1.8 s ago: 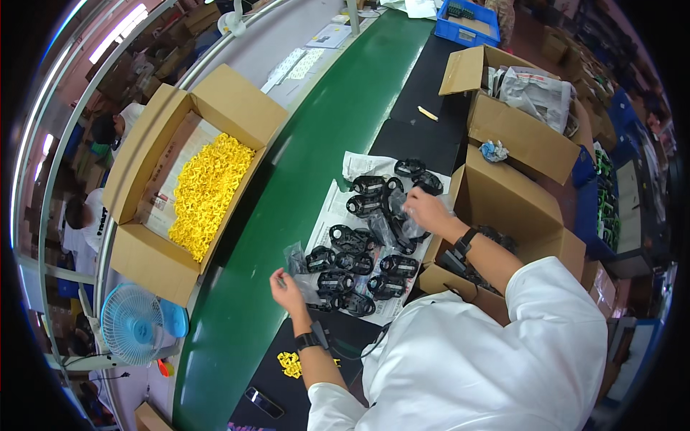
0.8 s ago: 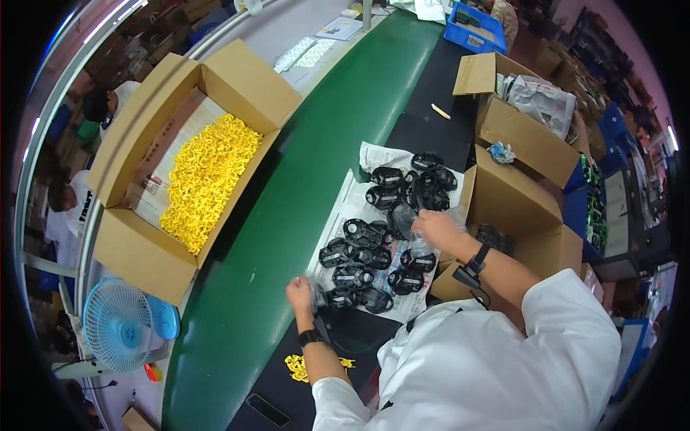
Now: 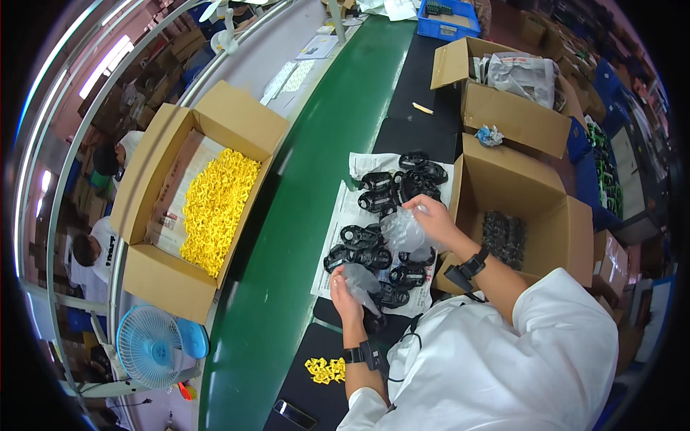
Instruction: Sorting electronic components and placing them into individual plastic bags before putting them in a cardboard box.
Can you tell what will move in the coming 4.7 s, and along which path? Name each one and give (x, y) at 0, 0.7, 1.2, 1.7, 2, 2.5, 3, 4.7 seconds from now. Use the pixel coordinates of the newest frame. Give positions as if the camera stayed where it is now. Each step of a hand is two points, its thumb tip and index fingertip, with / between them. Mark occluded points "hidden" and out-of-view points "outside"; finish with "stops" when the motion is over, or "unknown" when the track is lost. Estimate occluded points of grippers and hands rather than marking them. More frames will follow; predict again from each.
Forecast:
bunch of empty clear plastic bags: (361, 287) (418, 297) (470, 282) (557, 320) (556, 308) hidden hidden hidden
bunch of bagged black plastic shells: hidden (475, 274) (475, 274) (475, 274) (475, 274) (467, 275) (460, 275) (403, 222)
left hand: (337, 276)/(344, 270) (415, 268)/(420, 256) (487, 263)/(487, 248) (471, 301)/(478, 282) (467, 295)/(472, 284) (460, 298)/(466, 293) (473, 294)/(476, 290) (387, 231)/(389, 224)
right hand: (415, 213)/(409, 208) (419, 279)/(411, 259) (472, 285)/(481, 258) (548, 327)/(559, 323) (568, 312)/(583, 313) (468, 279)/(457, 263) (451, 286)/(450, 282) (431, 209)/(404, 217)

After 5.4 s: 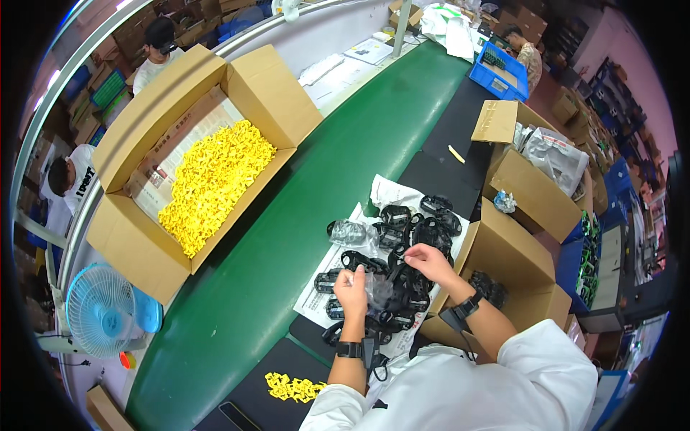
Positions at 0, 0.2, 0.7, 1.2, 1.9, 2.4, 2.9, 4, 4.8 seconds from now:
bunch of bagged black plastic shells: (354, 235) (356, 233) (381, 231) hidden hidden hidden hidden hidden hidden
wad of empty clear plastic bags: (376, 291) (366, 297) (367, 283) (436, 329) hidden hidden hidden hidden (384, 271)
bunch of bagged black plastic shells: (477, 288) (477, 288) (477, 288) (477, 288) (477, 288) (472, 293) (470, 293) (473, 291) (431, 268)
left hand: (359, 268)/(353, 283) (346, 271)/(340, 275) (348, 272)/(351, 262) (444, 317)/(442, 313) (444, 328)/(446, 327) (445, 331)/(447, 329) (449, 329)/(451, 327) (444, 284)/(444, 267) (387, 283)/(394, 270)
right hand: (407, 259)/(406, 254) (380, 250)/(381, 240) (399, 250)/(398, 246) (479, 306)/(474, 298) (463, 305)/(466, 280) (465, 298)/(460, 284) (460, 300)/(457, 295) (487, 289)/(478, 267) (448, 258)/(434, 255)

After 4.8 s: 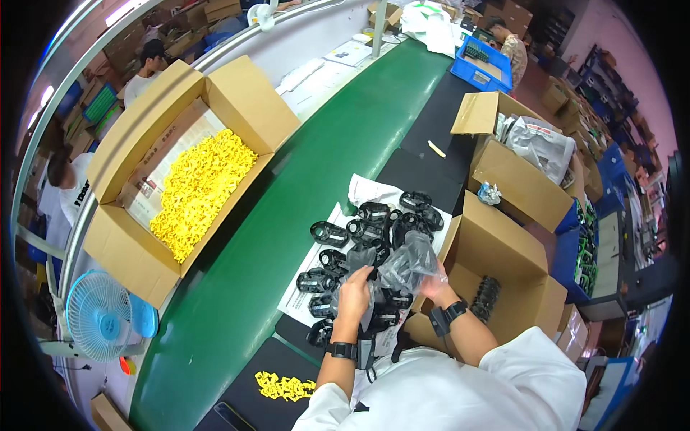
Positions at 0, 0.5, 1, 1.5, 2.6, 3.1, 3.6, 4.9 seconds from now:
wad of empty clear plastic bags: (360, 269) (350, 284) (354, 281) (371, 298) (377, 276) (375, 303) (385, 287) (455, 401)
bunch of bagged black plastic shells: (411, 265) (410, 260) (410, 265) (409, 259) (412, 244) (412, 253) hidden hidden
left hand: (364, 281)/(370, 268) (383, 284)/(386, 277) (383, 283)/(384, 279) (384, 285)/(397, 269) (342, 269)/(346, 268) (363, 274)/(363, 269) (369, 270)/(364, 270) (463, 402)/(455, 399)
right hand: (428, 254)/(413, 252) (432, 251)/(416, 247) (425, 253)/(410, 249) (422, 255)/(409, 252) (423, 250)/(421, 246) (418, 256)/(413, 246) (426, 269)/(417, 266) (452, 328)/(440, 307)

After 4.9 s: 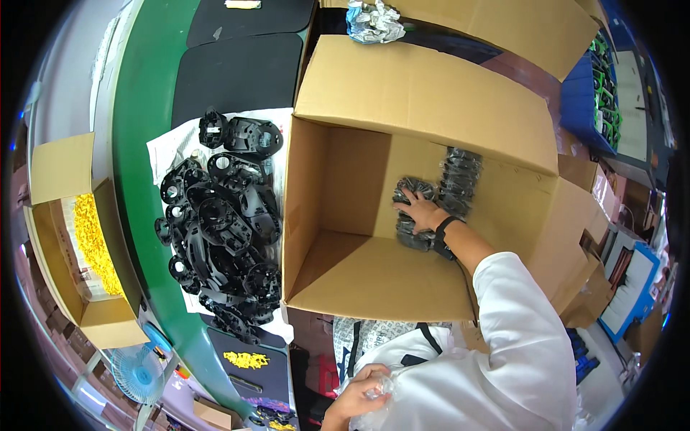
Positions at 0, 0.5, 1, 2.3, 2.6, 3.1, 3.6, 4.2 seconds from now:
wad of empty clear plastic bags: (377, 397) (379, 399) (370, 390) (224, 314) (208, 295) (221, 308) (220, 313) (189, 298)
bunch of bagged black plastic shells: (414, 198) (407, 197) (414, 189) (197, 295) (189, 285) (220, 258) (188, 290) (227, 252)
left hand: (389, 397)/(377, 394) (382, 388)/(378, 380) (364, 371)/(366, 361) (214, 288)/(195, 265) (212, 279)/(208, 275) (217, 289)/(207, 284) (202, 284)/(201, 295) (158, 273)/(154, 265)
right hand: (419, 233)/(395, 205) (419, 230)/(391, 213) (408, 207)/(408, 169) (269, 236)/(244, 226) (259, 231)/(244, 227) (274, 227)/(262, 212) (256, 238)/(238, 231) (276, 223)/(265, 220)

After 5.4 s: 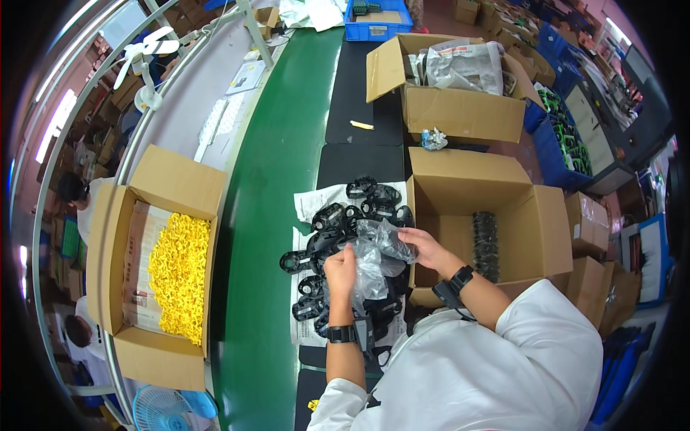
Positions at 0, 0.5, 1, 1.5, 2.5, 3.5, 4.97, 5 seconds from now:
wad of empty clear plastic bags: (368, 272) (373, 265) (360, 261) (359, 238) (438, 346) (449, 313) (361, 278) (360, 271)
bunch of bagged black plastic shells: (386, 239) (402, 255) (389, 233) hidden hidden hidden hidden hidden
bunch of bagged black plastic shells: hidden hidden hidden hidden (474, 269) (449, 266) (358, 242) (357, 235)
left hand: (350, 243)/(354, 263) (354, 242)/(356, 262) (347, 251)/(342, 259) (348, 263)/(342, 269) (423, 333)/(428, 333) (441, 297)/(426, 271) (354, 255)/(346, 254) (350, 253)/(343, 250)
right hand: (400, 233)/(392, 231) (405, 253)/(391, 238) (400, 230)/(393, 221) (399, 208)/(394, 204) (464, 267)/(456, 257) (461, 259)/(440, 238) (386, 227)/(385, 215) (388, 230)/(386, 216)

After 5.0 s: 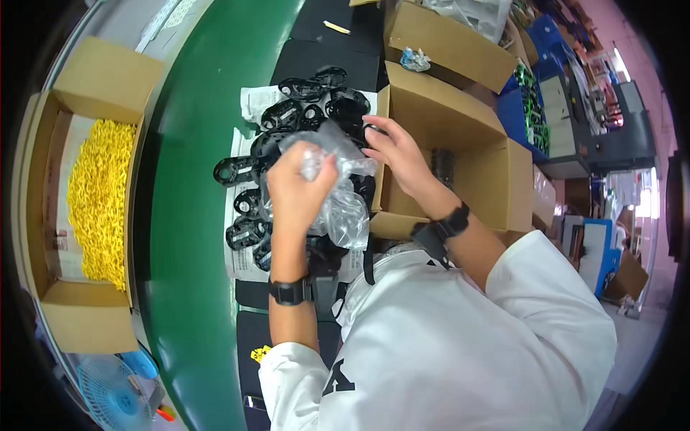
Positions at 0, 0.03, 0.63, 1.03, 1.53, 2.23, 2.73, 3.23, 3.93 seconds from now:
wad of empty clear plastic bags: (334, 194) (335, 184) (394, 313) (442, 297) (452, 303) (453, 303) (436, 298) (414, 249) (301, 267)
bunch of bagged black plastic shells: (442, 167) (442, 167) (442, 167) (442, 167) (443, 182) (442, 184) (446, 170) (519, 140) (335, 194)
left hand: (329, 162)/(318, 161) (325, 159)/(314, 154) (404, 309)/(397, 304) (454, 302)/(444, 302) (462, 302)/(452, 300) (455, 304)/(449, 288) (439, 299)/(434, 289) (415, 247)/(409, 238) (297, 231)/(290, 215)
right hand: (370, 136)/(366, 123) (373, 140)/(369, 124) (449, 199)/(449, 179) (443, 195)/(427, 173) (445, 190)/(425, 182) (446, 195)/(431, 187) (447, 187)/(436, 174) (499, 150)/(482, 142) (380, 166)/(343, 161)

